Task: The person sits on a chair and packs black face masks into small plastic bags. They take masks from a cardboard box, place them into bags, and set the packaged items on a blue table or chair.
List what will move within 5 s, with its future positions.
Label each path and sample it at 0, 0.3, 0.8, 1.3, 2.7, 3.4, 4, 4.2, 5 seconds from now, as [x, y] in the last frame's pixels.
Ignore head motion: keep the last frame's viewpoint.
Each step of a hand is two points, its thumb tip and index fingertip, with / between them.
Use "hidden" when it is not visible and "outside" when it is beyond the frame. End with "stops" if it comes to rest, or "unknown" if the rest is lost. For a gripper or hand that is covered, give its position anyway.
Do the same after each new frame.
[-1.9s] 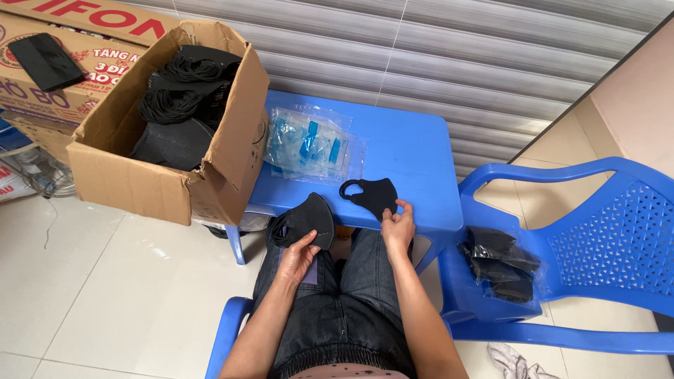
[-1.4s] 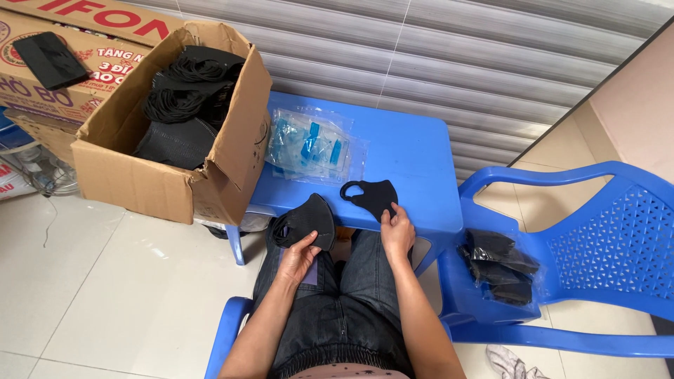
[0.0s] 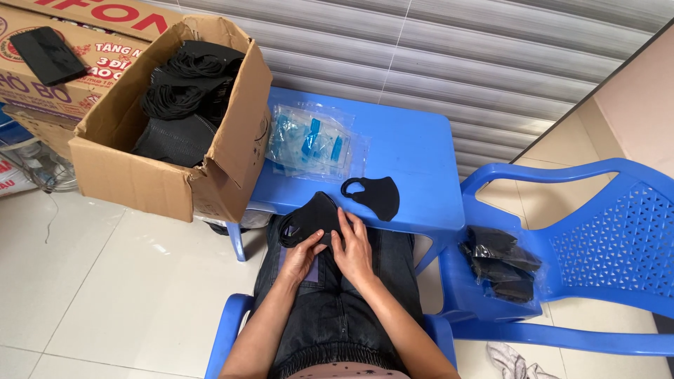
black face mask: hidden hidden [306, 223] [370, 184] [374, 190] [379, 193] stops
right hand: [333, 232]/[338, 206] [334, 235]/[335, 208] [331, 233]/[331, 227] [379, 202]/[384, 200] [387, 202]/[392, 193] [335, 225]/[342, 205] [335, 229]/[340, 206] [334, 230]/[334, 216] [351, 213]/[349, 210]

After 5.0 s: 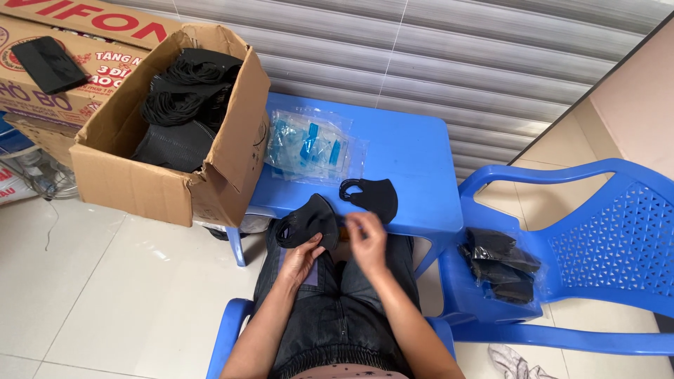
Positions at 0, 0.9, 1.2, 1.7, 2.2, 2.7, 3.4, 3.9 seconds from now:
black face mask: [307, 221] [372, 195] stops
right hand: [348, 218]/[346, 215] [381, 207]/[395, 196] [381, 205]/[389, 196] [365, 216]/[366, 206] [330, 237]/[341, 211] [329, 235]/[338, 210] [322, 246]/[321, 236] [340, 224]/[336, 220]

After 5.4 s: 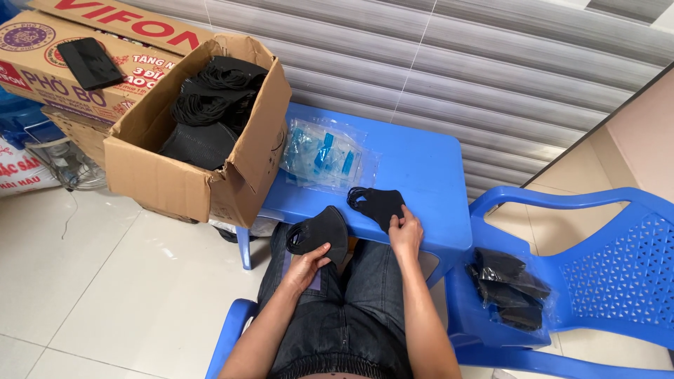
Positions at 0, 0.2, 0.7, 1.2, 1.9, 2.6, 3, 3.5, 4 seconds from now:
black face mask: hidden hidden hidden hidden [318, 239] [312, 240] [371, 207] [383, 211] [384, 210]
right hand: [395, 216]/[403, 205] [372, 226]/[372, 213] [343, 239]/[347, 221] [341, 244]/[343, 223] [336, 249]/[343, 238] [339, 247]/[337, 242] [379, 221]/[385, 218] [395, 218]/[406, 211] [395, 218]/[401, 210]

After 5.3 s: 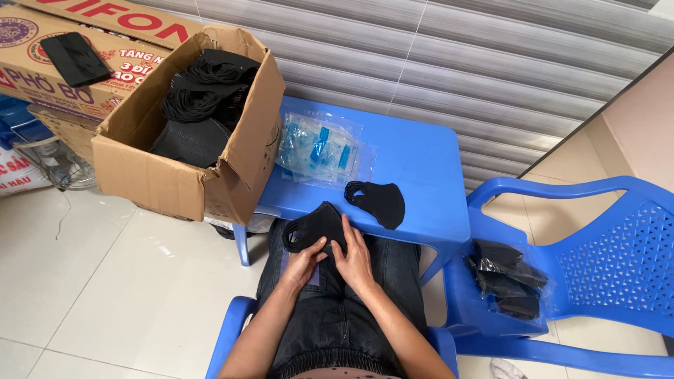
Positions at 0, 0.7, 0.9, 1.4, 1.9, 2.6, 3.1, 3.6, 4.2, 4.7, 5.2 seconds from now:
black face mask: hidden [306, 233] [308, 233] [370, 193] [377, 202] [376, 201] [374, 205] [374, 205] [374, 205] [374, 205] hidden
black face mask: hidden hidden hidden hidden hidden hidden hidden hidden [310, 237] [304, 236] [365, 192]
left hand: [326, 241]/[317, 230] [324, 240]/[315, 228] [326, 241]/[316, 229] [322, 241]/[315, 233] [322, 241]/[314, 232] [324, 244]/[322, 235] [325, 250]/[323, 242] [324, 248]/[321, 239] [326, 249]/[323, 241] [322, 245]/[319, 238] [320, 245]/[312, 237]
right hand: [332, 242]/[342, 213] [330, 243]/[330, 234] [335, 240]/[333, 234] [382, 207]/[386, 204] [388, 209]/[398, 202] [387, 211]/[395, 199] [333, 241]/[341, 219] [337, 242]/[338, 232] [336, 242]/[336, 228] [331, 243]/[331, 236] [375, 205]/[381, 202]

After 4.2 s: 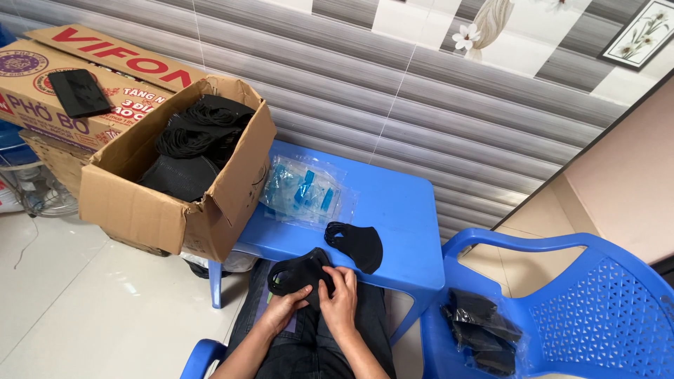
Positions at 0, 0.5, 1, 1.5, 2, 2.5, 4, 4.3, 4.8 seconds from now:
black face mask: [297, 275] [291, 274] [352, 234] [356, 246] [358, 246] [361, 247] [361, 247] [361, 247] hidden
black face mask: hidden hidden hidden hidden hidden hidden [286, 273] [289, 273] [353, 233]
left hand: [311, 288]/[308, 280] [307, 284]/[305, 277] [306, 284]/[297, 277] [307, 283]/[298, 275] [302, 286]/[303, 280] [301, 286]/[302, 280] [302, 285]/[301, 279] [306, 288]/[303, 278] [304, 287]/[295, 276]
right hand: [322, 281]/[323, 268] [317, 282]/[317, 275] [362, 247]/[367, 244] [367, 254]/[377, 247] [368, 255]/[374, 246] [348, 266]/[349, 256] [312, 286]/[312, 276] [317, 283]/[319, 279] [363, 251]/[366, 248]

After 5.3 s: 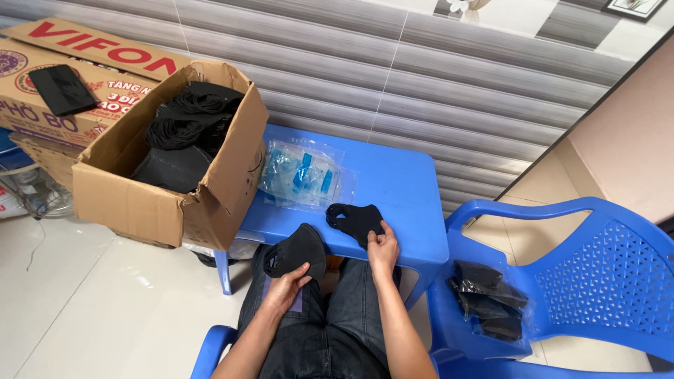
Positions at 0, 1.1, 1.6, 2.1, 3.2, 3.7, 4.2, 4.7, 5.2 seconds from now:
black face mask: hidden hidden hidden hidden [290, 262] [347, 226] [359, 227] stops
right hand: [372, 232]/[381, 222] [370, 234]/[377, 219] [319, 264]/[329, 240] [323, 264]/[331, 241] [315, 273]/[314, 267] [353, 242]/[359, 240] [371, 237]/[381, 228] stops

